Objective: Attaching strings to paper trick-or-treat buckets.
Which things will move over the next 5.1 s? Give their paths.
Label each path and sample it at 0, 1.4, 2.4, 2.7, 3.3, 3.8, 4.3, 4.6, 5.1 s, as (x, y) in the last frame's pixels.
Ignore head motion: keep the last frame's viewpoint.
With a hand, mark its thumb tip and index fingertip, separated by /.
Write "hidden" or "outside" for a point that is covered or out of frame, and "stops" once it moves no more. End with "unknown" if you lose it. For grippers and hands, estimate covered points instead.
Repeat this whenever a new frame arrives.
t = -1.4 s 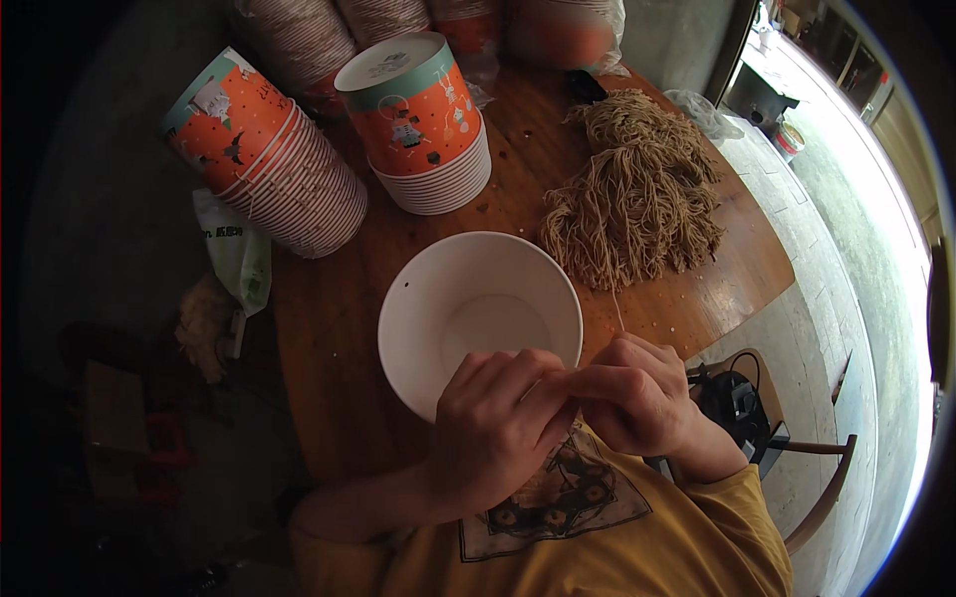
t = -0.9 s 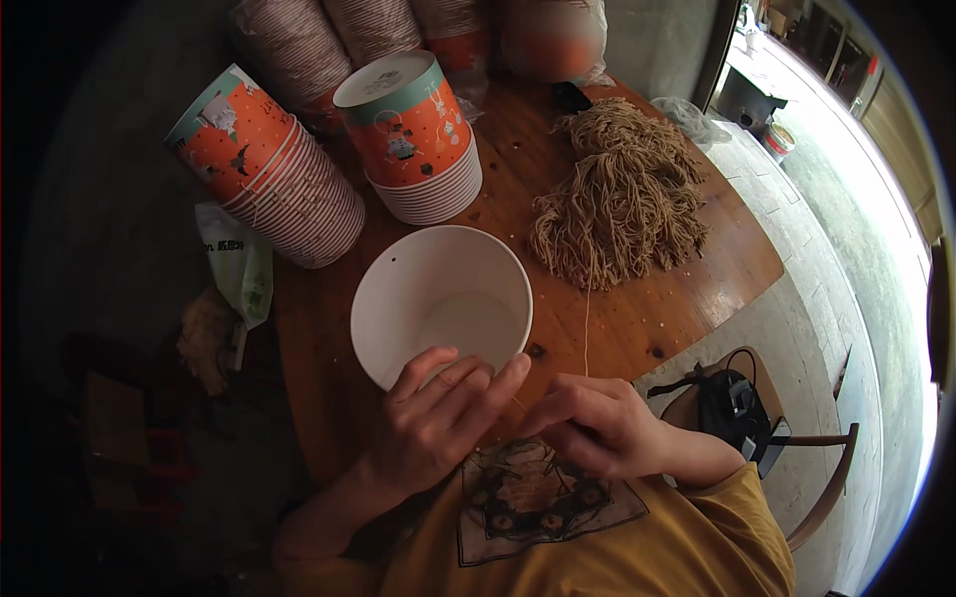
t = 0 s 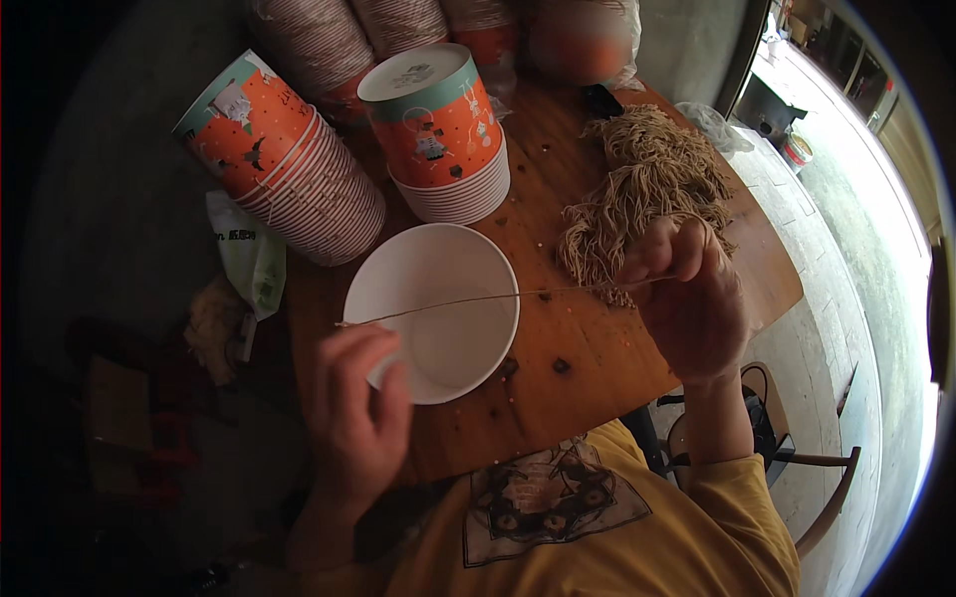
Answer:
orange paper trick-or-treat bucket: (432, 313) (434, 288) (429, 287) (427, 287) (427, 294) (427, 291) (440, 306) (470, 311) (466, 316)
piece of tan twine: (485, 297) (442, 279) (434, 295) (432, 299) (440, 268) (439, 269) (511, 287) (531, 292) (445, 307)
left hand: (392, 366)/(395, 337) (463, 331)/(444, 276) (476, 352)/(477, 330) (461, 350)/(461, 334) (442, 358)/(433, 312) (454, 358)/(439, 289) (510, 318)/(507, 317) (498, 319)/(501, 321) (545, 299)/(553, 306)
right hand: (724, 253)/(687, 267) (493, 354)/(511, 346) (505, 353)/(504, 354) (500, 343)/(501, 340) (491, 320)/(507, 309) (483, 326)/(489, 309) (535, 335)/(548, 325) (583, 330)/(593, 318) (572, 336)/(573, 325)

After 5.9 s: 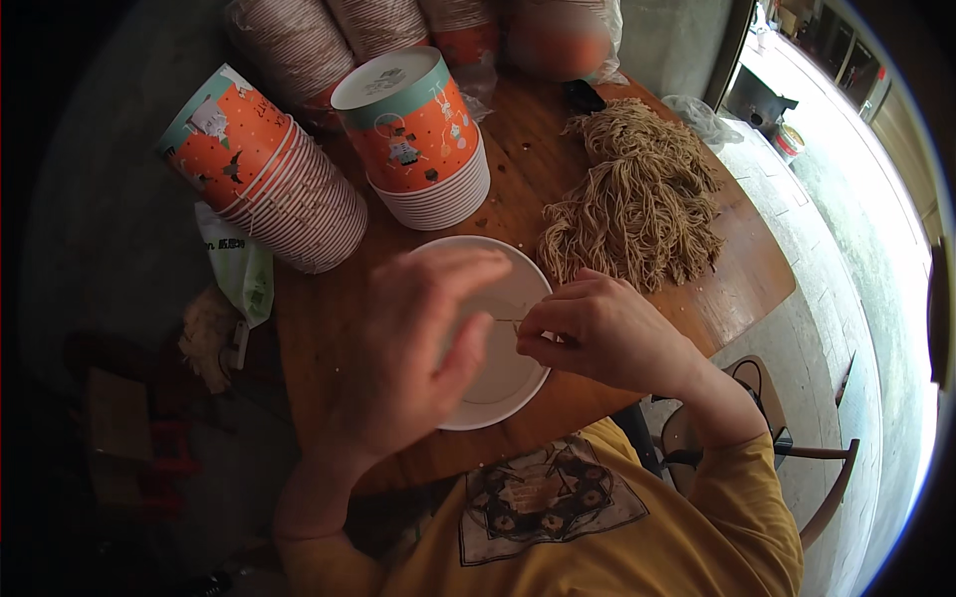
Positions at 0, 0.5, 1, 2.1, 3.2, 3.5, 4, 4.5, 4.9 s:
orange paper trick-or-treat bucket: (478, 328) (458, 319) (459, 309) (458, 316) (430, 362) (444, 352) (457, 346) (467, 326) (472, 322)
piece of tan twine: (508, 319) (490, 312) (475, 298) (466, 298) (382, 342) (390, 341) (402, 341) (402, 336) (398, 331)
left hand: (478, 322)/(501, 261) (466, 342)/(471, 335) (448, 333)/(448, 325) (455, 347)/(450, 346) (504, 317)/(523, 321) (520, 311)/(531, 310) (541, 309)/(551, 311) (554, 274)/(556, 285) (549, 276)/(556, 278)
right hand: (531, 347)/(533, 337) (544, 362)/(543, 350) (521, 355)/(527, 352) (529, 347)/(534, 346) (558, 309)/(544, 306) (550, 313)/(546, 305) (504, 283)/(492, 284) (563, 292)/(572, 270) (568, 307)/(587, 301)

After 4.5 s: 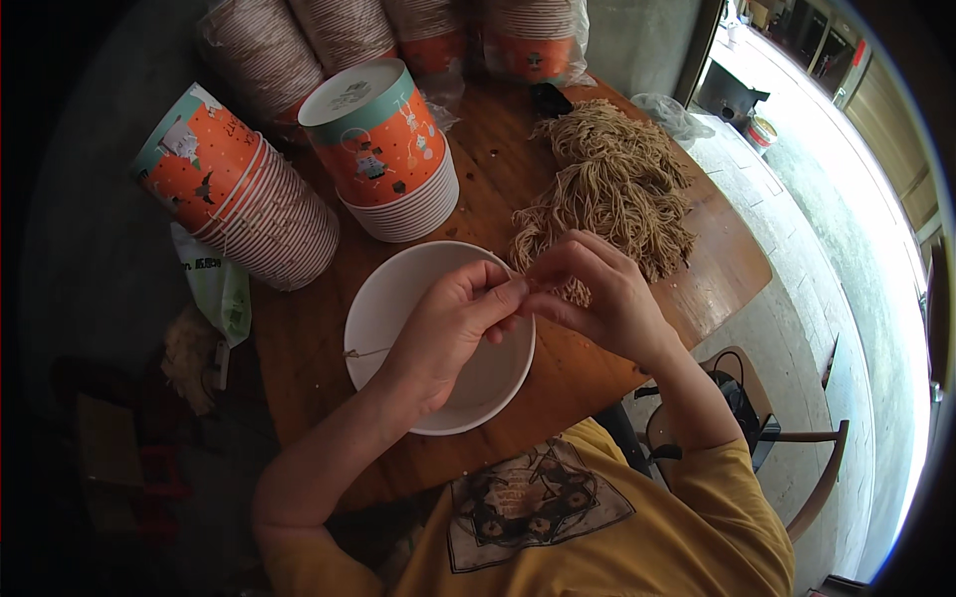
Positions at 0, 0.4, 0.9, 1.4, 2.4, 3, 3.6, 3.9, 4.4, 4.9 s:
orange paper trick-or-treat bucket: (439, 337) (444, 333) (446, 329) (447, 324) (444, 333) (419, 332) (410, 334) (412, 333) (414, 319) (410, 321)
piece of tan twine: (376, 351) (372, 346) (511, 275) (385, 345) (525, 284) (412, 323) (404, 325) (398, 324) (374, 332) (378, 329)
left hand: (523, 282)/(526, 292) (518, 283)/(526, 285) (521, 301)/(521, 285) (526, 291)/(516, 246) (525, 312)/(518, 260) (505, 362)/(496, 273) (487, 348)/(491, 258) (492, 340)/(486, 248) (484, 323)/(512, 219) (472, 335)/(506, 239)
right hand: (533, 299)/(541, 276) (539, 314)/(558, 306) (552, 311)/(553, 296) (537, 283)/(528, 252) (545, 280)/(542, 280) (532, 359)/(529, 333) (511, 345)/(529, 329) (511, 334)/(524, 321) (510, 336)/(512, 309) (511, 326)/(519, 317)

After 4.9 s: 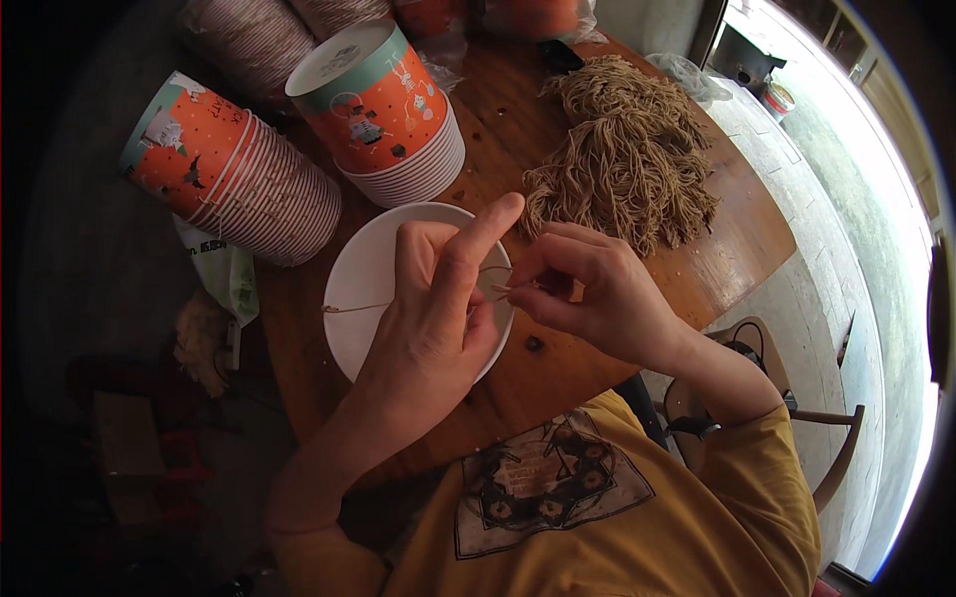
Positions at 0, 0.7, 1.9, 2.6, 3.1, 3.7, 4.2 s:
orange paper trick-or-treat bucket: (411, 296) (410, 296) (419, 295) (423, 294) (422, 294) (424, 295) (389, 289)
piece of tan twine: (376, 306) (392, 304) (384, 297) (395, 294) (403, 299) (419, 285) (402, 287)
left hand: (480, 307)/(514, 201) (497, 311)/(497, 279) (508, 296)/(491, 268) (513, 299)/(501, 259) (510, 301)/(511, 283) (518, 316)/(502, 286) (468, 355)/(472, 308)
right hand: (523, 296)/(531, 287) (519, 307)/(529, 293) (532, 300)/(534, 273) (525, 291)/(521, 278) (535, 265)/(529, 264) (547, 248)/(537, 241) (518, 343)/(499, 328)

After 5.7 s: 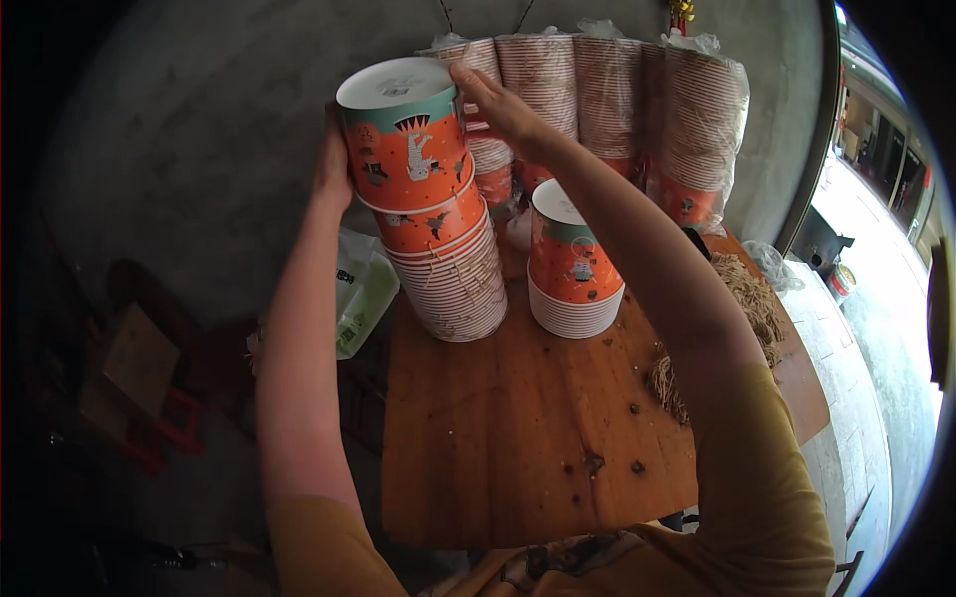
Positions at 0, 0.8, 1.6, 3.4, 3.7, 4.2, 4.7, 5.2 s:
orange paper trick-or-treat bucket: (406, 142) (420, 185) stops
orange paper trick-or-treat bucket: (572, 249) (581, 243) (688, 206) (584, 395) (593, 386) (599, 384) (581, 382) (585, 398)
piece of tan twine: hidden hidden hidden (590, 394) (595, 400) (592, 410) (601, 370) (658, 425)
left hand: (324, 104)/(360, 106) (438, 306)/(441, 298) (531, 188)/(546, 167) (541, 419)/(559, 346) (572, 414)/(595, 367) (583, 412)/(577, 407) (559, 362)/(566, 338) (560, 385)/(566, 359)
right hand: (451, 67)/(440, 78) (551, 222)/(543, 176) (769, 284)/(743, 161) (604, 407)/(602, 393) (606, 397)/(601, 388) (606, 417)/(604, 406) (619, 370)/(622, 370) (585, 469)/(588, 460)

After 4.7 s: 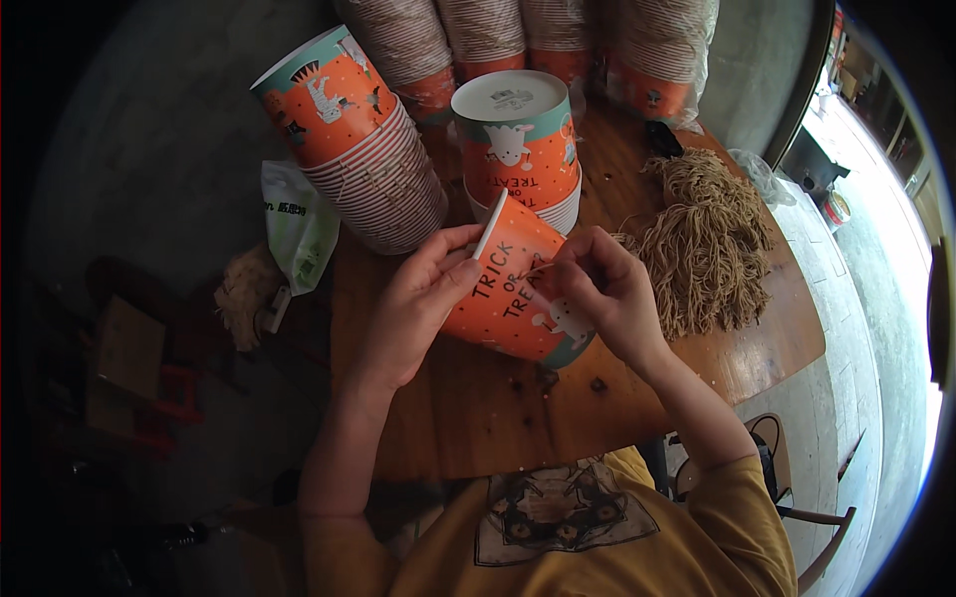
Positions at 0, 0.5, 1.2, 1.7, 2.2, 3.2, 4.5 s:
orange paper trick-or-treat bucket: (512, 284) (518, 302) (530, 303) (526, 304) (548, 306) (527, 323) (534, 314)
piece of tan twine: (538, 269) (609, 336) (559, 299) (551, 300) (562, 328) (582, 378) (615, 308)
left hand: (475, 260)/(490, 233) (477, 287)/(491, 257) (487, 335)/(503, 269) (499, 348)/(520, 276) (579, 345)/(582, 340) (588, 346)/(594, 348) (608, 317)/(612, 322)
right hand: (560, 269)/(564, 269) (519, 390)/(520, 378) (566, 307)/(583, 302) (558, 315)/(569, 309) (598, 364)/(613, 355) (593, 393)/(611, 378) (626, 332)/(629, 327)

